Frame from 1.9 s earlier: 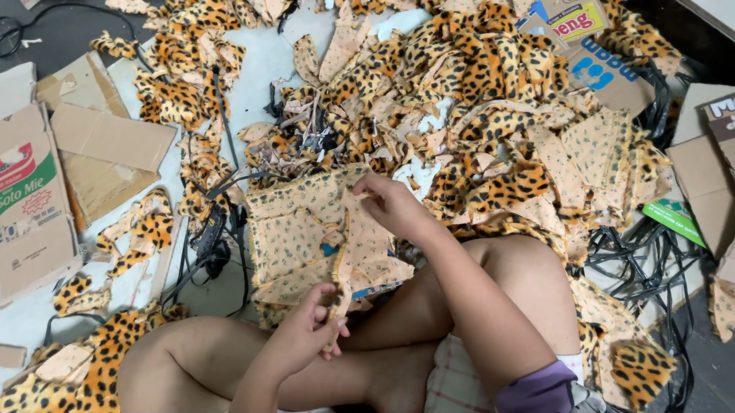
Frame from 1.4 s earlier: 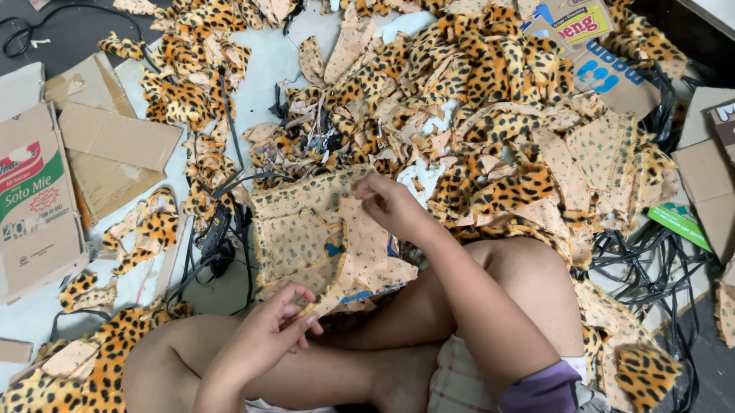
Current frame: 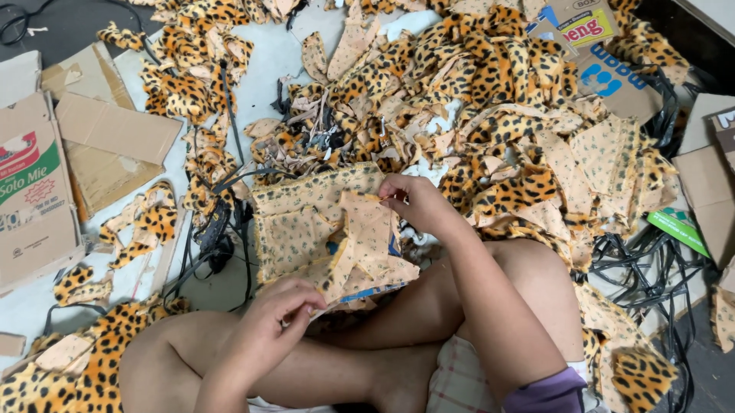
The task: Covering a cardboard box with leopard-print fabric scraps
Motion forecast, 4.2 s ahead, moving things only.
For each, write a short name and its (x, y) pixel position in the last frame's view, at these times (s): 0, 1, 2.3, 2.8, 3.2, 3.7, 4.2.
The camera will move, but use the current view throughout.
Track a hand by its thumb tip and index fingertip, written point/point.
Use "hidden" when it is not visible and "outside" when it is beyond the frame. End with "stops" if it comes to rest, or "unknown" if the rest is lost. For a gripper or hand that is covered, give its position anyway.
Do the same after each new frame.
beige-backed leopard-print fabric piece: (365, 252) (360, 261) (348, 278) stops
left hand: (313, 313)/(326, 311) (317, 275)/(323, 251) (326, 240)/(320, 209) stops
right hand: (384, 202)/(381, 201) (370, 259)/(371, 242) (334, 235)/(332, 205) (331, 239)/(326, 201) stops

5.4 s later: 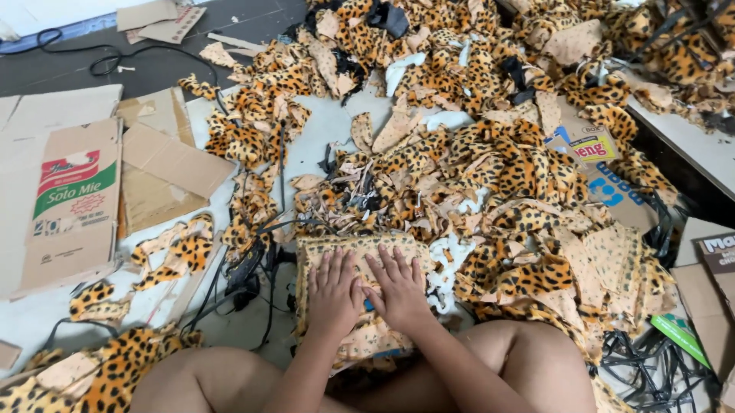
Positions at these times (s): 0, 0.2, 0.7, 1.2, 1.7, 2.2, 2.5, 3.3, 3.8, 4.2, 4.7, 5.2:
bunch of leopard-print and black scraps: (350, 202) (350, 202) (350, 202) (350, 202) (350, 202) (350, 202) (350, 202) (340, 190) (341, 123) (349, 271) (361, 288) (371, 283)
left hand: (360, 280)/(351, 252) (360, 281)/(351, 253) (360, 281)/(349, 254) (359, 280)/(350, 251) (360, 280)/(351, 251) (362, 282)/(352, 253) (355, 244)/(346, 219) (332, 192)/(335, 185) (338, 124)/(328, 99) (333, 279)/(332, 246) (333, 291)/(332, 267) (351, 285)/(351, 257)
right hand: (364, 289)/(366, 256) (361, 291)/(365, 256) (361, 293)/(361, 258) (359, 277)/(358, 241) (363, 272)/(361, 243) (365, 271)/(363, 244) (365, 243)/(363, 212) (347, 204)/(338, 185) (358, 134)/(352, 119) (376, 276)/(368, 242) (397, 293)/(392, 269) (404, 275)/(404, 257)

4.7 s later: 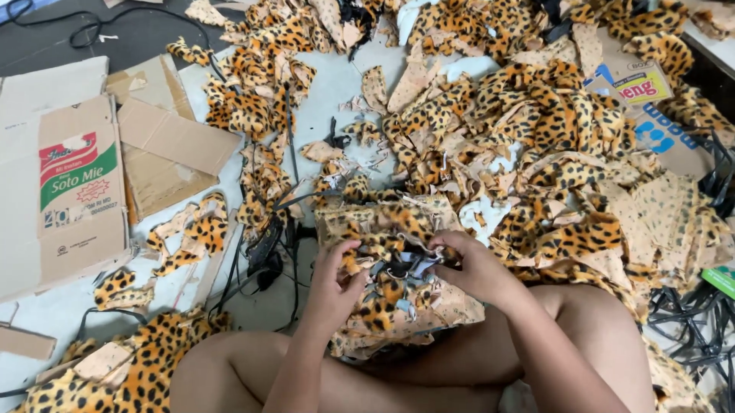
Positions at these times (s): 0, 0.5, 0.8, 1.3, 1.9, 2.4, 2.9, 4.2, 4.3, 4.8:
left hand: (363, 272)/(360, 246) (381, 263)/(379, 234) (360, 249)/(356, 244) (384, 257)/(380, 240) (395, 269)/(385, 238) (397, 286)/(391, 263) (398, 306)/(385, 287) (368, 258)/(345, 217) (374, 257)/(350, 217) (384, 260)/(356, 217)
right hand: (431, 269)/(425, 244) (438, 250)/(437, 231) (440, 241)/(442, 228) (422, 262)/(416, 237) (421, 290)/(411, 255) (419, 288)/(419, 286) (415, 305)/(409, 282) (429, 254)/(433, 227) (415, 254)/(420, 216) (398, 268)/(411, 217)

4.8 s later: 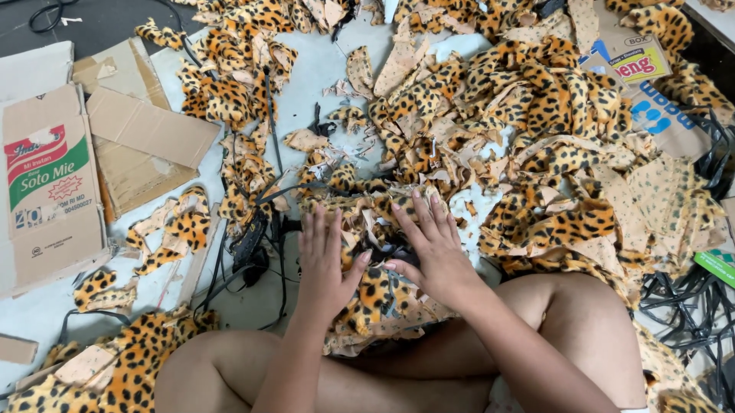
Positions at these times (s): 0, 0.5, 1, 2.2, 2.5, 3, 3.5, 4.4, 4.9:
bunch of leopard-print and black scraps: (373, 250) (372, 252) (371, 253) (395, 235) stops
bunch of white and leopard-print scraps: (479, 182) (479, 182) (479, 182) (479, 182) (479, 182) (523, 171) (525, 168) (619, 167) (500, 250)
left hand: (368, 253)/(337, 209) (368, 253)/(349, 218) (354, 250)/(341, 226) (425, 254)/(421, 209) (462, 219)/(465, 177) (492, 194)/(493, 157) (476, 184)/(481, 159) (529, 193)/(553, 110) (416, 267)/(405, 211)
right hand: (382, 262)/(395, 207) (376, 267)/(386, 212) (376, 269)/(387, 217) (471, 189)/(485, 150) (469, 202)/(473, 158) (537, 177)/(529, 160) (553, 178)/(548, 151) (602, 177)/(626, 154) (517, 290)/(524, 226)

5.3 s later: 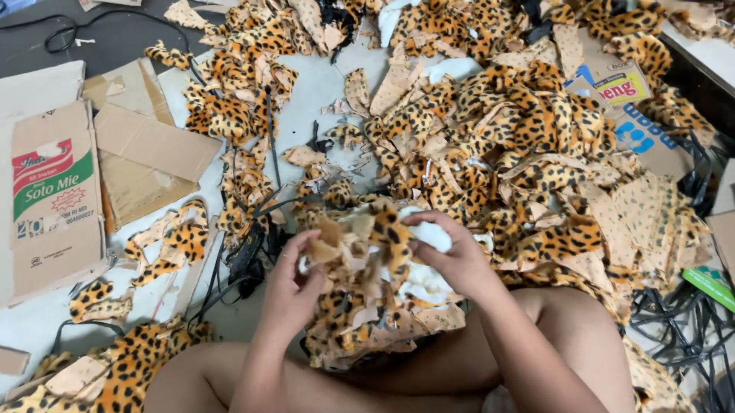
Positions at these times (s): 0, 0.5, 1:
left hand: (323, 272)/(320, 234) (333, 268)/(325, 245) (331, 279)/(323, 277)
right hand: (413, 250)/(404, 223) (441, 232)/(441, 214) (527, 193)/(532, 168)

